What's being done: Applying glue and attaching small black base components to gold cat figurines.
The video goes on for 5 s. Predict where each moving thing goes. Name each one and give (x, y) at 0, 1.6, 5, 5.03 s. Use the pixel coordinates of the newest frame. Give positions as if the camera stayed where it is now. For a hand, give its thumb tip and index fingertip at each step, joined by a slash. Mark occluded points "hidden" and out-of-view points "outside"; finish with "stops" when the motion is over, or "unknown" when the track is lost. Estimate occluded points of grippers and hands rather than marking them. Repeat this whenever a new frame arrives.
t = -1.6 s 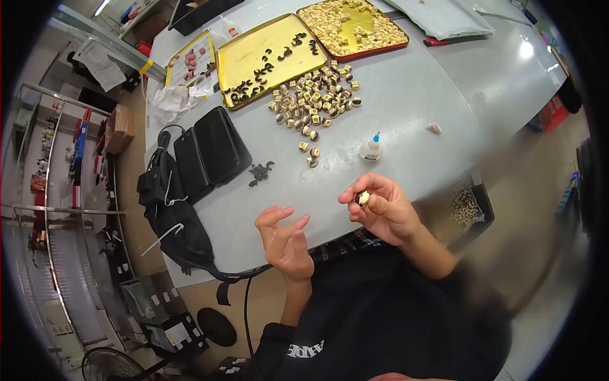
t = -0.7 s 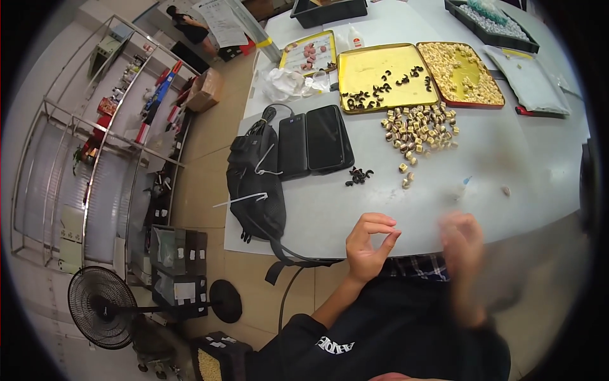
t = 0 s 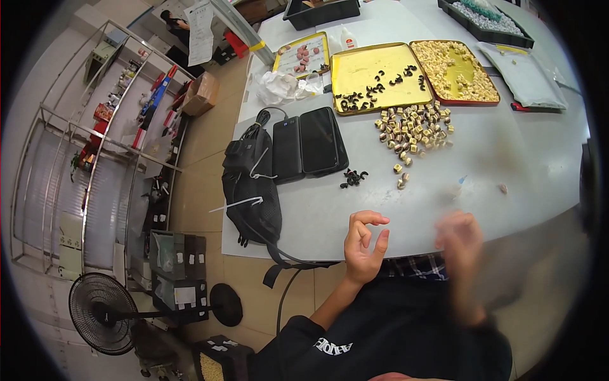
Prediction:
left hand: (386, 233)/(368, 242) (383, 236)/(388, 235) (375, 234)/(382, 231) (374, 234)/(382, 230)
right hand: (445, 234)/(446, 224) (450, 232)/(450, 223) (427, 241)/(424, 222) (422, 239)/(418, 218)

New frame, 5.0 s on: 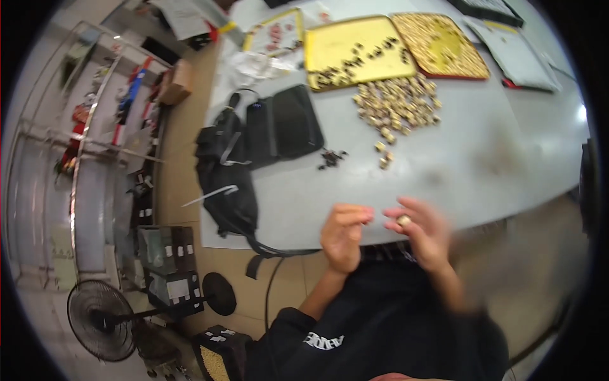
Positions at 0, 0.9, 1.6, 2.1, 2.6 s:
gold cat figurine with black base: (403, 221) (393, 237) hidden hidden hidden
left hand: (355, 220)/(364, 216) (354, 221)/(362, 215) (346, 211)/(355, 231) (354, 217)/(365, 221) (369, 222)/(374, 214)
right hand: (409, 224)/(404, 201) (395, 241)/(419, 182) (454, 100)/(453, 92) (415, 101)/(410, 94) (432, 89)/(424, 82)

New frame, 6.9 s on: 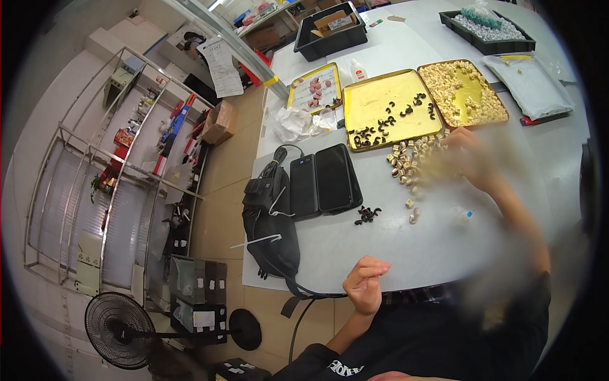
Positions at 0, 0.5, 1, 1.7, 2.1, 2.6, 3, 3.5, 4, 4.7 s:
left hand: (380, 275)/(386, 270) (377, 271)/(382, 260) (327, 257)/(357, 223) (376, 257)/(382, 252) (379, 263)/(385, 255) (376, 257)/(384, 255) (378, 254)/(389, 252) stops
right hand: (456, 149)/(450, 146) (456, 150)/(450, 147) (454, 148)/(447, 144) (471, 118)/(470, 85) (442, 99)/(437, 70) (446, 100)/(442, 89) (456, 112)/(444, 88) (447, 102)/(439, 85) (448, 90)/(446, 83) (450, 91)/(450, 86)

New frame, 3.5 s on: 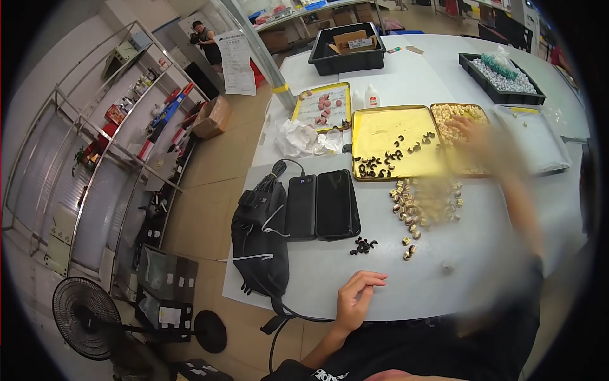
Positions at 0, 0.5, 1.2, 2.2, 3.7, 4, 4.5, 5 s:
left hand: (370, 285)/(382, 284) (370, 285)/(380, 283) (371, 284)/(380, 283) (368, 285)/(378, 285) (354, 283)/(362, 285) stops
right hand: (455, 144)/(449, 126) (456, 132)/(456, 124) (458, 133)/(459, 129) (460, 133)/(462, 130) (455, 130)/(457, 125) (458, 122)/(461, 119) (479, 105)/(475, 107) (507, 190)/(509, 188)

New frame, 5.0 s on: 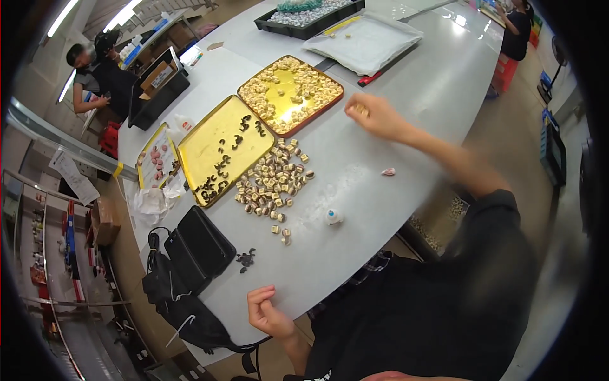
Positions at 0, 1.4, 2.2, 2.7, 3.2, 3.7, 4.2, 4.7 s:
white glue bottle with blue nozzle: (333, 217) (333, 217) (334, 213) (338, 205) (320, 194) (323, 193) (326, 191) (336, 192)
handful of gold cat figurines: (360, 111) (360, 133) stops
black C-shaped base piece: hidden hidden hidden (246, 273) (262, 270) (278, 267) (294, 264) (301, 266)
left hand: (266, 298)/(273, 295) (256, 269)/(244, 259) (256, 270)/(251, 265) (250, 277)/(247, 273) (236, 286)/(233, 278) (275, 267)/(270, 254) (301, 267)/(288, 261) (307, 268)/(296, 262)
right hand: (348, 112)/(349, 108) (370, 180)/(356, 160) (342, 220)/(335, 206) (343, 215)/(330, 198) (326, 201)/(311, 183) (327, 197)/(314, 179) (332, 194)/(325, 182) (345, 176)/(329, 182)

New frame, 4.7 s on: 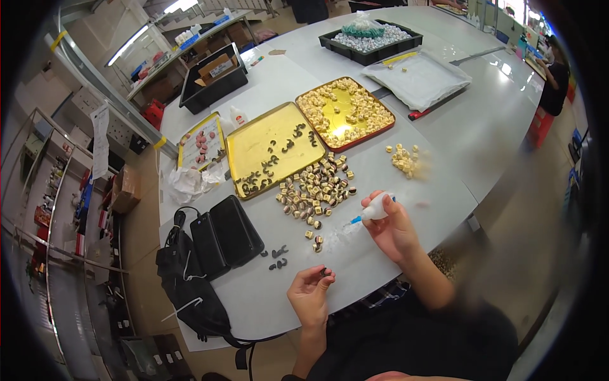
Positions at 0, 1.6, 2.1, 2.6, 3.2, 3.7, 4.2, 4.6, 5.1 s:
white glue bottle with blue nozzle: (376, 208) (366, 240) (368, 238) (373, 226) (379, 214) stops
black C-shaped base piece: (324, 272) (333, 278) (334, 277) (335, 278) (327, 276) (319, 277) (321, 274) (325, 278) (335, 282)
plain gold cat figurine: hidden hidden hidden hidden hidden hidden (422, 174) (420, 210) (348, 279)
left hand: (331, 275)/(321, 267) (345, 285)/(331, 273) (346, 285)/(332, 274) (347, 284)/(332, 273) (340, 283)/(326, 272) (330, 282)/(318, 273) (330, 280)/(317, 271) (335, 283)/(320, 272) (345, 287)/(330, 276)
right hand: (388, 194)/(371, 197) (366, 230)/(358, 231) (370, 228)/(363, 228) unknown

